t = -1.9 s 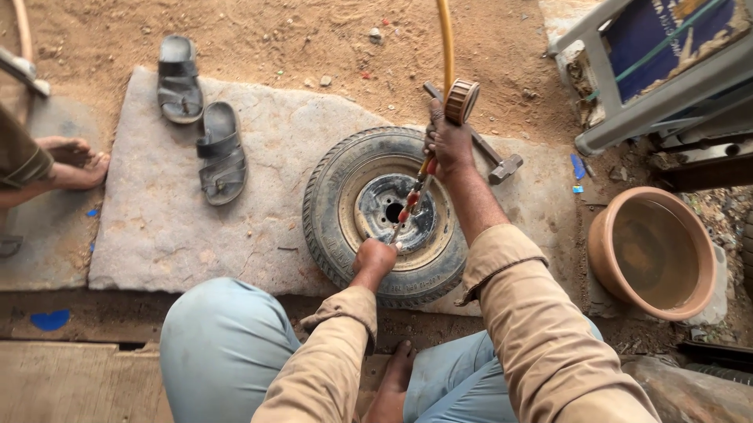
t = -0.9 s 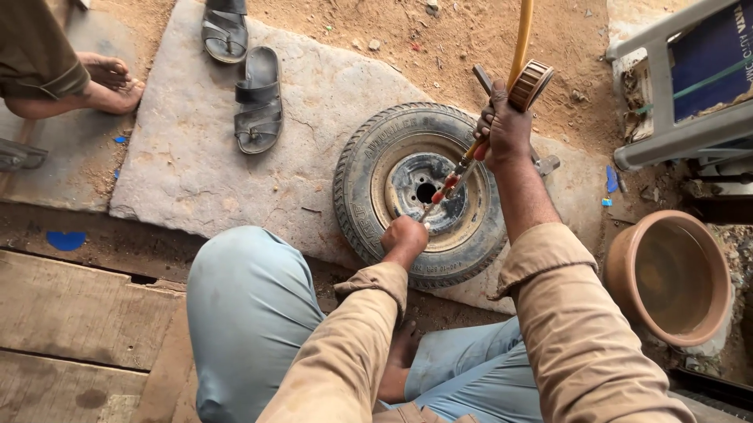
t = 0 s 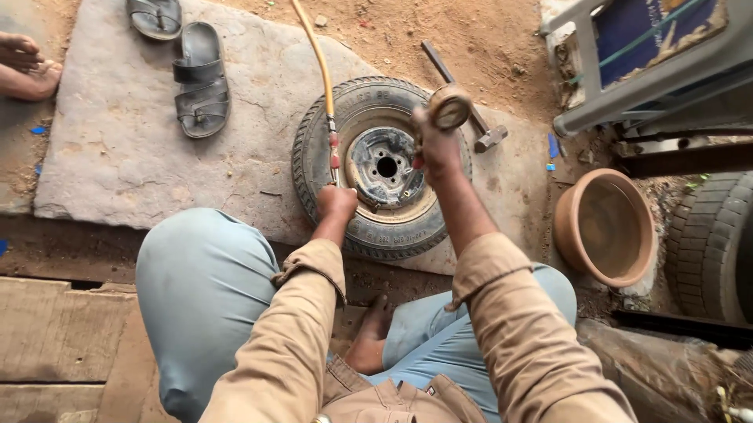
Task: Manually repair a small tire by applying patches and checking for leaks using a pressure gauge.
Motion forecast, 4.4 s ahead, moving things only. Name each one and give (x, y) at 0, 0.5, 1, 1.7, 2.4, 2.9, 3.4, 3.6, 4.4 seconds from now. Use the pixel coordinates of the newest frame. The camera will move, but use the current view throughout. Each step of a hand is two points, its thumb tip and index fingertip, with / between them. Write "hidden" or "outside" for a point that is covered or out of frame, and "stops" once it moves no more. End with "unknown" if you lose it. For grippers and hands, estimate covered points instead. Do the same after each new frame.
yellow air hose with nozzle: (328, 100) (334, 108) (359, 108) (356, 116) (404, 106) (420, 116) (419, 111) (416, 113) (416, 122)
dial pressure gauge with red grip: (447, 112) (403, 126) (402, 130) (407, 122) (448, 86) (447, 72) (450, 68) (445, 71) (418, 133)
left hand: (354, 192)/(348, 194) (384, 202)/(373, 213) (382, 206)/(375, 213) (382, 206)/(376, 209) (407, 223)/(401, 222) (404, 206)/(384, 211) (396, 199)/(377, 217) (398, 200)/(376, 218) (390, 200)/(374, 210)
right hand: (419, 111)/(413, 119) (377, 131)/(373, 133) (376, 135)/(372, 136) (381, 129)/(376, 136) (426, 87)/(419, 97) (417, 86)/(420, 85) (418, 72)/(419, 74) (414, 76)/(415, 75) (417, 87)/(417, 102)

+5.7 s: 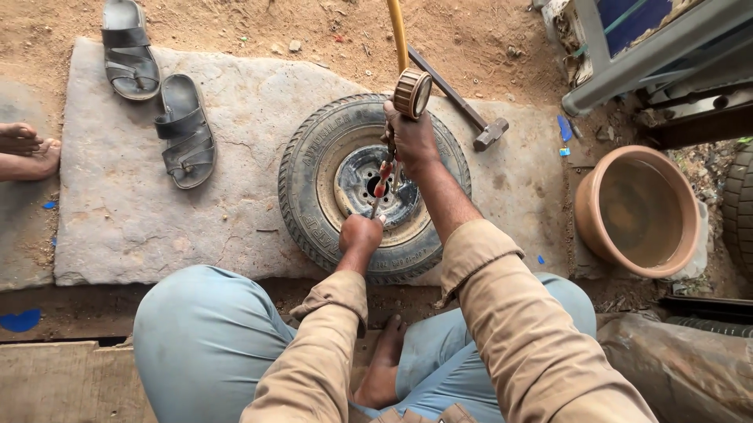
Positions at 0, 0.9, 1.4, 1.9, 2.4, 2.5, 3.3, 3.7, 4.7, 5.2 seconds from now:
yellow air hose with nozzle: (395, 123) (286, 96) (226, 83) stops
dial pressure gauge with red grip: (411, 96) (417, 119) (397, 138) (381, 150) (386, 146) (386, 146) (407, 153) (283, 142) (290, 149) (291, 137)
left hand: (384, 218)/(369, 229) (313, 188)/(307, 193) (365, 207)/(355, 211) (377, 221)/(373, 235) (373, 225)/(363, 229) (373, 226)/(363, 229) (380, 196)/(376, 195) (313, 191)/(309, 197) (311, 191)/(306, 202) (313, 181)/(309, 187)
right hand: (386, 103)/(387, 106) (388, 133)/(388, 131) (370, 147)/(367, 152) (351, 160)/(350, 166) (356, 156)/(356, 166) (354, 157)/(353, 164) (379, 160)/(372, 173) (529, 157)/(541, 151) (564, 192)/(586, 178) (380, 259)/(389, 251)

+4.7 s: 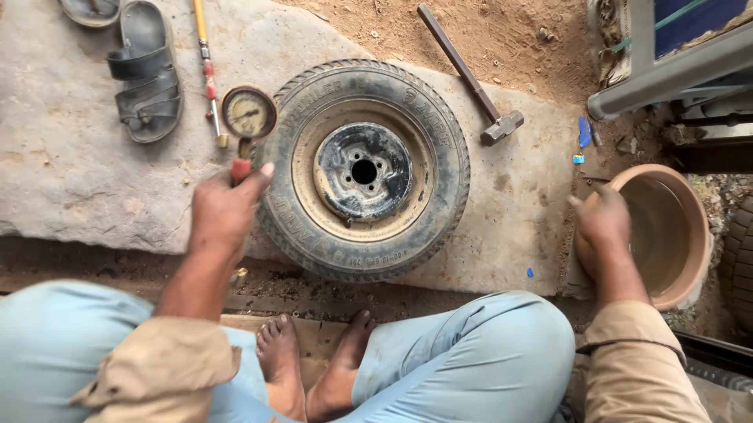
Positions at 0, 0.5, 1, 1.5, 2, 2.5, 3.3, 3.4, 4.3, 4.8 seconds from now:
small tire on metal rim: (362, 172) (362, 172) (362, 172) (362, 172) (362, 172) (378, 163) (495, 108) (492, 120) (392, 149) (301, 60)
dial pressure gauge with red grip: (248, 115) (249, 101) (234, 102) (227, 99) (457, 180) (529, 204) (560, 204) (528, 209) (509, 248) (508, 239)
left hand: (268, 169)/(263, 181) (270, 158)/(269, 163) (258, 158)/(260, 164) (257, 147)/(258, 158) (259, 156)/(261, 172) (244, 177)/(266, 191) (549, 74)/(470, 39) (574, 112)/(486, 19) (441, 245)/(359, 166) (309, 12)/outside
right hand: (567, 204)/(595, 191) (346, 251)/(358, 242) (329, 248)/(351, 236) (408, 214)/(416, 186) (432, 192)/(430, 202) (499, 206)/(493, 210) (531, 206)/(529, 207) (508, 217)/(497, 210) (483, 246)/(474, 240) (465, 254)/(475, 225)

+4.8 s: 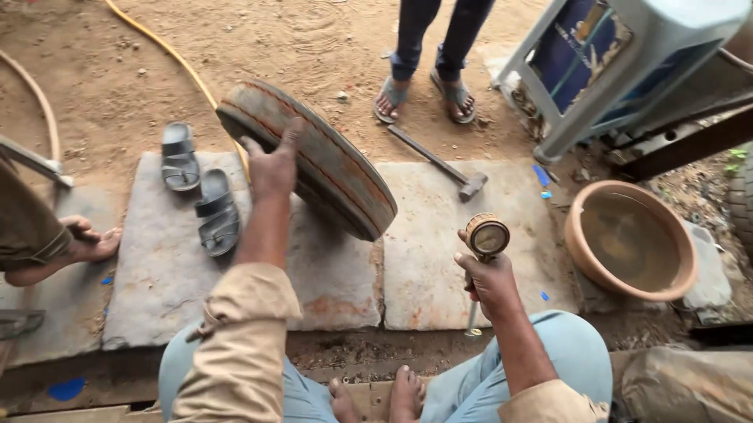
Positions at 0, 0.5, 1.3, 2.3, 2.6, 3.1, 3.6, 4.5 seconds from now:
small tire on metal rim: (308, 160) (276, 128) (267, 119) (291, 146) (310, 143) (320, 140) (320, 140) hidden
dial pressure gauge with red grip: (486, 237) (478, 240) (459, 238) (465, 245) (461, 243) (467, 240) (433, 218) (369, 270)
metal hammer: (439, 163) (439, 163) (439, 163) (439, 163) (439, 163) (439, 163) (439, 163) (429, 136)
left hand: (307, 131)/(249, 137) (262, 80)/(187, 92) (253, 66)/(189, 64) (349, 187)/(287, 146) (382, 196)/(328, 146) (420, 235)/(391, 208) (416, 274)/(418, 267) (348, 288)/(334, 285)
right hand: (458, 257)/(459, 237) (455, 253)/(452, 243) (439, 252)/(437, 249) (446, 250)/(441, 257) (439, 246)/(430, 251) (443, 241)/(435, 248) (426, 257)/(422, 250) (461, 193)/(458, 177)

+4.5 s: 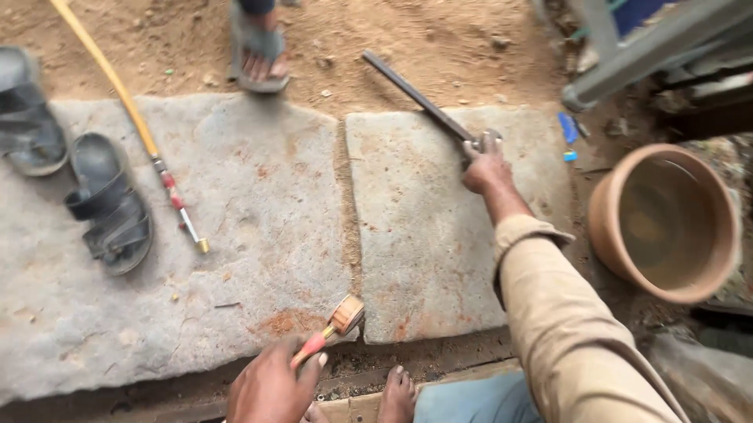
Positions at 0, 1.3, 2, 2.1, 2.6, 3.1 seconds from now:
dial pressure gauge with red grip: (345, 317) (298, 268) (310, 294) (320, 295) (317, 277) (313, 298)
metal hammer: (435, 110) (401, 270) (311, 281) (304, 293) (285, 308) (285, 308)
left hand: (316, 358)/(298, 339) (306, 321)/(303, 322) (326, 328)/(324, 328) (337, 329)/(339, 328) (333, 321)/(330, 308) (325, 338)/(325, 327)
right hand: (467, 166)/(465, 140) (418, 299)/(428, 292) (325, 367)/(326, 325) (320, 376)/(316, 345) (347, 304)/(352, 292) (315, 288)/(314, 295)

